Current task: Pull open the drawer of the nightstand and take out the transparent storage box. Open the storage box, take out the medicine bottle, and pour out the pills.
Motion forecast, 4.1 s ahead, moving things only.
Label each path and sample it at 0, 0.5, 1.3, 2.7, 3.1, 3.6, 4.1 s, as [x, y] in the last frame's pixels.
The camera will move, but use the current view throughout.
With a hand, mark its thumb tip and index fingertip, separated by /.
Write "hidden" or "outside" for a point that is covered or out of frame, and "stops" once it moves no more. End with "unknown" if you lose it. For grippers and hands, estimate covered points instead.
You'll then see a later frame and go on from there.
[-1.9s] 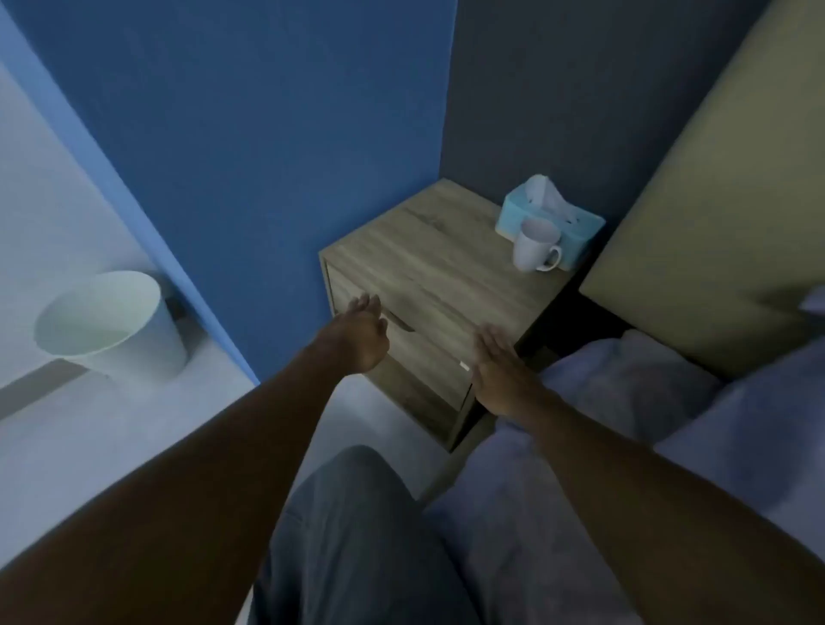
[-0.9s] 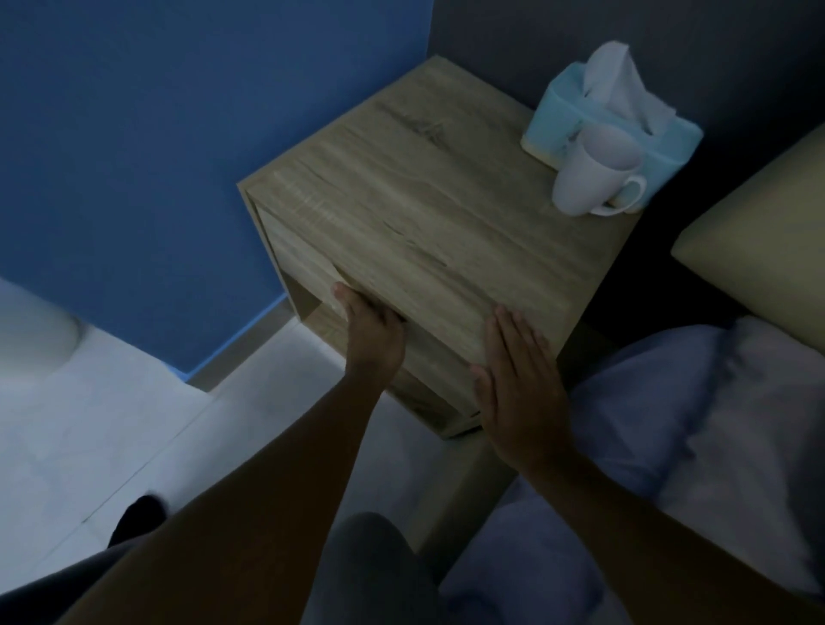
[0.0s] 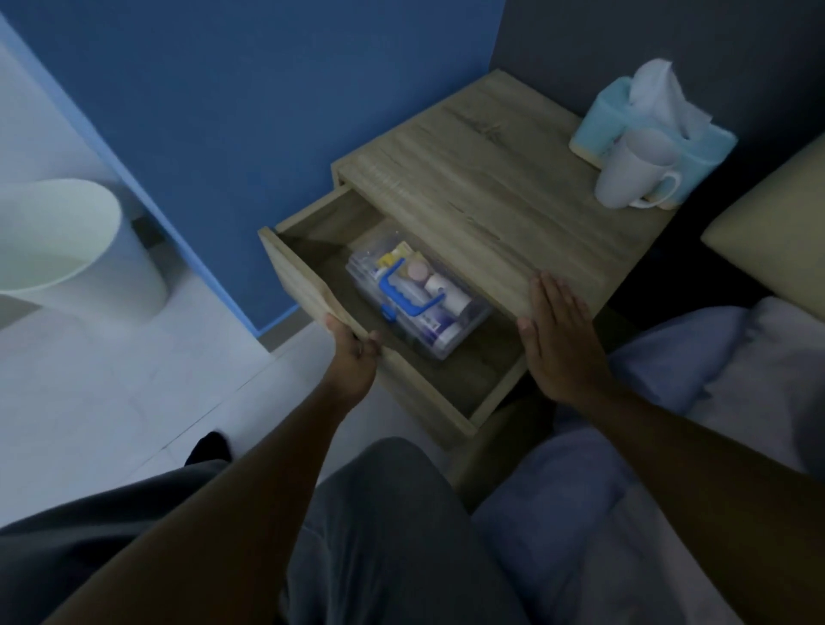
wooden nightstand drawer: [387, 322] [369, 339] [393, 328] stops
transparent storage box with blue handle: [418, 291] [418, 291] [399, 317] [427, 155] [439, 162] [429, 151] [428, 148]
left hand: [378, 330]/[333, 306] [350, 354]/[302, 325] [361, 288]/[343, 240] [360, 83]/[359, 92] [381, 105]/[371, 114] [397, 158]/[398, 161] [392, 157]/[392, 157]
right hand: [528, 319]/[539, 283] [527, 320]/[539, 281] [441, 336]/[460, 297] [483, 134]/[497, 150] [494, 129]/[506, 145] [455, 146]/[495, 118] [446, 198]/[500, 114]

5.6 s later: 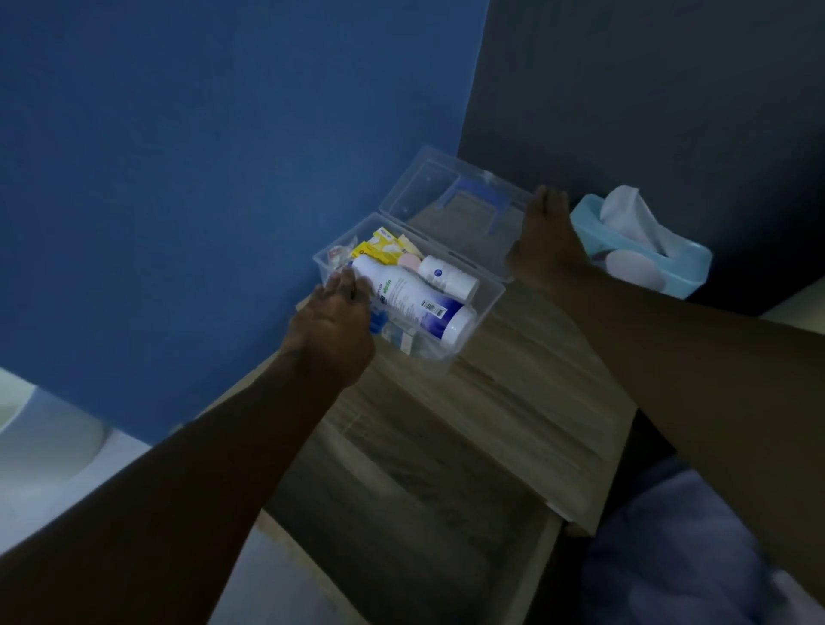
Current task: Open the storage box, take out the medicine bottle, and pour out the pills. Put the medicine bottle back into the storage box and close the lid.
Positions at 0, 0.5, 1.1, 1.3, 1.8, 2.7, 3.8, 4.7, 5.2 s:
small clear pill jar: [409, 265] [412, 258] [416, 248] [436, 271] [558, 332] [613, 352] [534, 390] [537, 382] [534, 380]
small round pink lid: [409, 260] [412, 252] [416, 241] [440, 264] [579, 329] [626, 342] [610, 384] [585, 419] [583, 420]
left hand: [361, 322]/[359, 267] [355, 318]/[361, 265] [362, 319]/[363, 265] [381, 306]/[377, 265] [522, 325]/[548, 315] [586, 337]/[652, 347] [551, 398]/[531, 368] [551, 393]/[526, 354] [518, 424]/[497, 377]
right hand: [519, 249]/[549, 190] [404, 259]/[400, 246] [420, 245]/[411, 240] [451, 269]/[435, 245] [580, 339]/[561, 315] [610, 379]/[619, 355] [598, 400]/[613, 380] [573, 435]/[606, 387] [624, 385]/[623, 372]

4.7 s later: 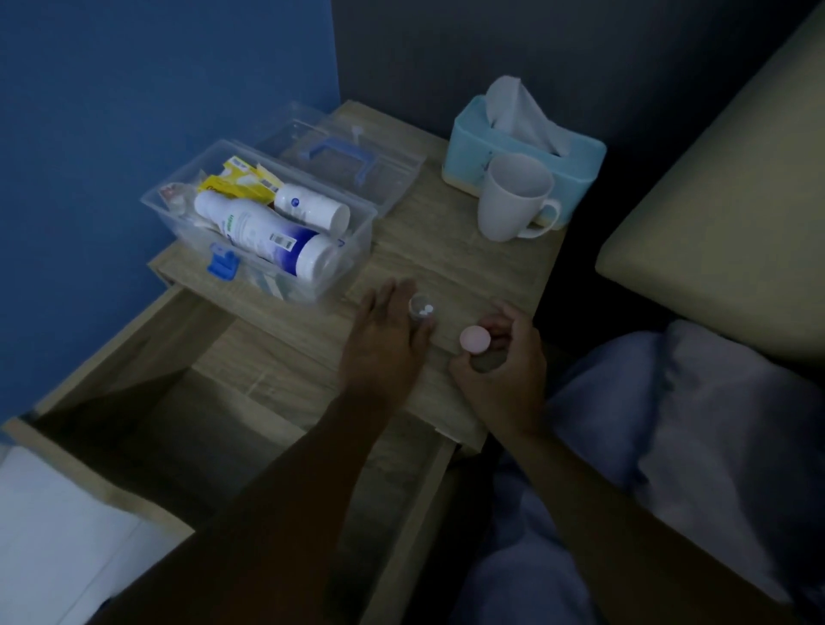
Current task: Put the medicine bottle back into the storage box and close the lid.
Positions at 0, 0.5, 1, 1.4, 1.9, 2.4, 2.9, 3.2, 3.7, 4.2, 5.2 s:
transparent storage box with blue handle: [262, 225] [262, 225] [262, 225] [262, 225] [262, 225] [262, 225] [262, 225] [264, 222] [242, 222] [251, 214] [249, 211]
white mug: [514, 197] [514, 197] [504, 199] [490, 218] [477, 263] [472, 261] [481, 261] stops
left hand: [433, 318]/[409, 282] [399, 356]/[378, 310] [401, 355]/[379, 309] [401, 353]/[379, 305] [400, 357]/[377, 311] [395, 355]/[374, 300] [248, 335]/[211, 271] [249, 319]/[206, 242] [236, 318]/[185, 255] [223, 282]/[217, 275] [233, 293]/[211, 238]
right hand: [457, 357]/[491, 303] [505, 298]/[507, 285] [476, 192]/[534, 162] [467, 218]/[508, 179] [454, 279]/[491, 224] [439, 268]/[489, 204] [316, 206]/[362, 182] [345, 139]/[351, 158] [277, 225]/[285, 178] [283, 272]/[279, 228] [281, 267]/[275, 226]

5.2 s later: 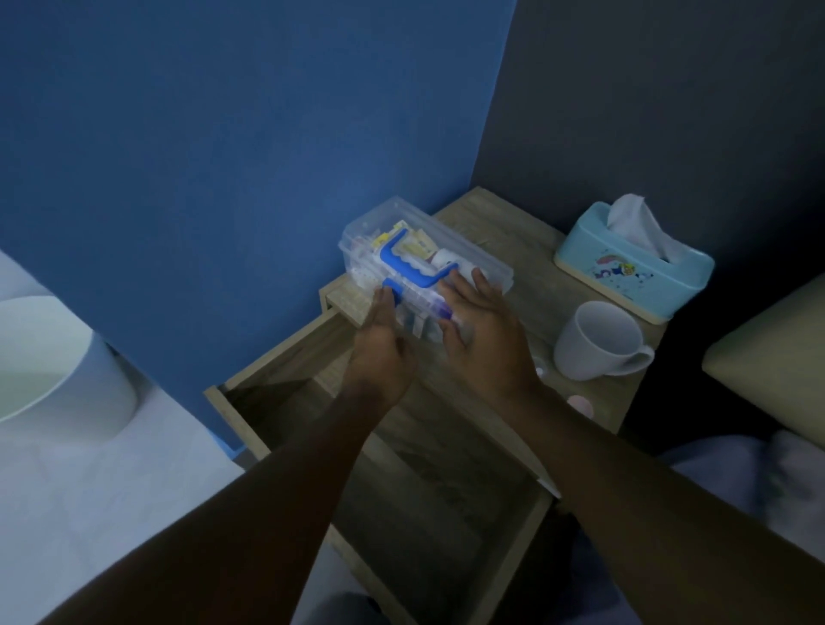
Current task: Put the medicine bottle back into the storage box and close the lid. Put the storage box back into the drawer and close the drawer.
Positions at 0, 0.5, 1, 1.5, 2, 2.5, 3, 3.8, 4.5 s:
wooden nightstand drawer: [384, 464] [384, 464] [384, 464] [384, 464] [384, 464] [384, 464] [384, 464] [366, 475] [409, 424]
transparent storage box with blue handle: [425, 267] [427, 273] [406, 300] [382, 424] [389, 454] [396, 445] [396, 453] stops
left hand: [402, 326]/[396, 282] [363, 228]/[343, 241] [333, 247]/[323, 269] [313, 368]/[291, 375] [339, 418]/[332, 424] [343, 412]/[341, 417] [311, 450]/[302, 405] [330, 493]/[276, 444] [410, 410]/[358, 375]
right hand: [446, 314]/[445, 282] [488, 265]/[497, 282] [479, 296]/[489, 303] [464, 446]/[474, 435] [451, 469]/[461, 457] [457, 463]/[481, 450] [496, 480]/[492, 453] [528, 480]/[529, 434] [526, 475]/[529, 427]

